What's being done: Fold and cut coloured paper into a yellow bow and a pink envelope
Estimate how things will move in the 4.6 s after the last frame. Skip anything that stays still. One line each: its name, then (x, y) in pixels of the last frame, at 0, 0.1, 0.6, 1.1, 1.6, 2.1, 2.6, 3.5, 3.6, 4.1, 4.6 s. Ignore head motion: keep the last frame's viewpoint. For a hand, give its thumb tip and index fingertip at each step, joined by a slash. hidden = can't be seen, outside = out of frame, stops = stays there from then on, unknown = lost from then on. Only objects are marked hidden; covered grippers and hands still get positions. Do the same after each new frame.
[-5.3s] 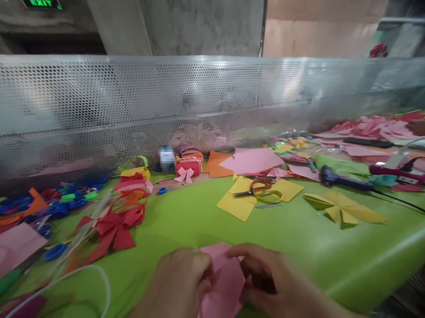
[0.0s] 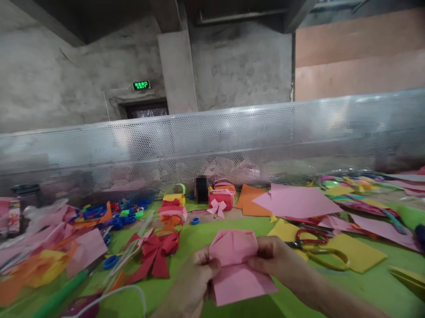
folded pink paper envelope: (239, 268) (239, 271) (242, 269) (240, 266) (244, 284) (252, 294) (253, 307) (241, 258) (246, 268) (247, 279) (250, 286)
left hand: (230, 261)/(229, 254) (231, 263)/(231, 256) (233, 258)/(234, 256) (227, 257)/(228, 249) (236, 267)/(239, 266) (222, 269)/(234, 259) (232, 275)/(240, 262) (225, 244)/(211, 267) (228, 251)/(218, 270) (230, 257)/(237, 265) (217, 272)/(232, 262)
right hand: (243, 264)/(237, 262) (243, 268)/(239, 270) (245, 253)/(247, 264) (243, 262)/(238, 261) (245, 274)/(244, 277) (255, 264)/(243, 272) (245, 269)/(266, 282) (248, 245)/(243, 263) (241, 263)/(251, 273) (252, 259)/(253, 268) (265, 272)/(246, 272)

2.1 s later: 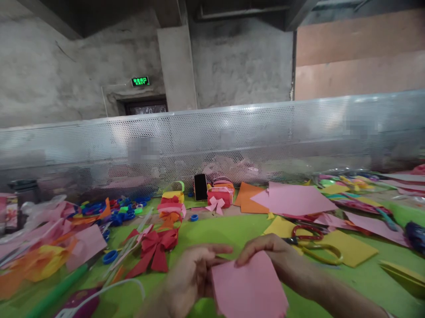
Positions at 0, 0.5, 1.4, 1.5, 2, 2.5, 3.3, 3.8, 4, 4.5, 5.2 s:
folded pink paper envelope: (249, 286) (249, 299) (238, 253) (243, 262) (244, 272) (247, 279) (246, 277) (251, 287) (248, 292) (242, 279) (252, 296)
left hand: (220, 263)/(232, 254) (229, 268)/(237, 256) (223, 239)/(209, 262) (226, 246)/(216, 265) (228, 251)/(234, 259) (215, 266)/(230, 256) (234, 252)/(236, 257) (239, 266)/(239, 266) (235, 264)/(234, 277) (232, 253)/(224, 268) (248, 268)/(240, 283)
right hand: (252, 259)/(240, 266) (243, 263)/(262, 275) (245, 240)/(241, 258) (239, 258)/(248, 267) (249, 253)/(250, 262) (262, 265)/(244, 266) (243, 248)/(254, 255) (243, 250)/(258, 262) (242, 255)/(254, 263) (247, 230)/(256, 252) (257, 262)/(242, 264)

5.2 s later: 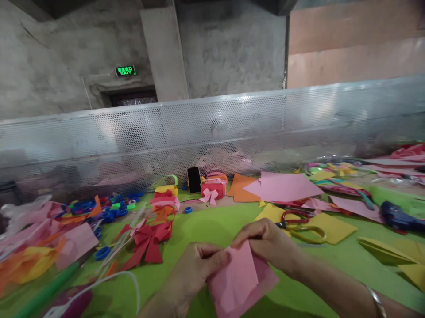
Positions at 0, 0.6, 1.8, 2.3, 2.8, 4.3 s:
folded pink paper envelope: (240, 279) (242, 290) (230, 282) (235, 275) (234, 285) (198, 252)
left hand: (237, 254)/(230, 268) (228, 265)/(227, 279) (211, 242)/(213, 246) (230, 298)/(231, 255) (223, 269)/(237, 264) (176, 252)/(198, 234)
right hand: (246, 248)/(231, 250) (246, 259)/(251, 268) unknown

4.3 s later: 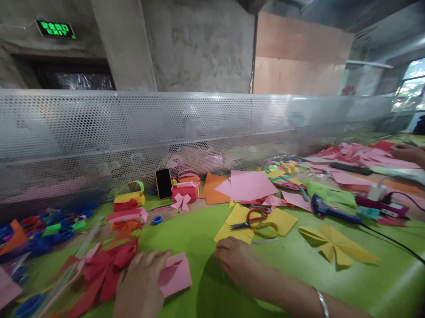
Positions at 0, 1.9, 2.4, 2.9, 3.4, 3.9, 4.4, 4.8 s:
folded pink paper envelope: (170, 276) (143, 299) stops
yellow paper sheet: (242, 225) (240, 237) (240, 259) outside outside (225, 308) (219, 282) (223, 285)
left hand: (143, 285)/(170, 254) outside (207, 299)/(214, 293) unknown
right hand: (227, 262)/(221, 267) (247, 242)/(249, 241) unknown

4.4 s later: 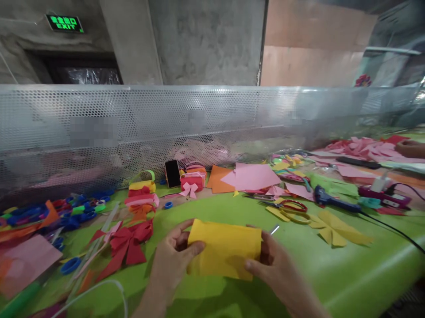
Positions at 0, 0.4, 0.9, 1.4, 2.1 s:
yellow paper sheet: (224, 249) (228, 252) (228, 255) (234, 260) (232, 264)
left hand: (207, 241)/(195, 221) (207, 237)/(209, 233) (210, 243)/(206, 240) stops
right hand: (245, 257)/(244, 231) (247, 248)/(245, 253) (252, 240)/(255, 254) (257, 243)/(263, 259) (256, 244)/(259, 259)

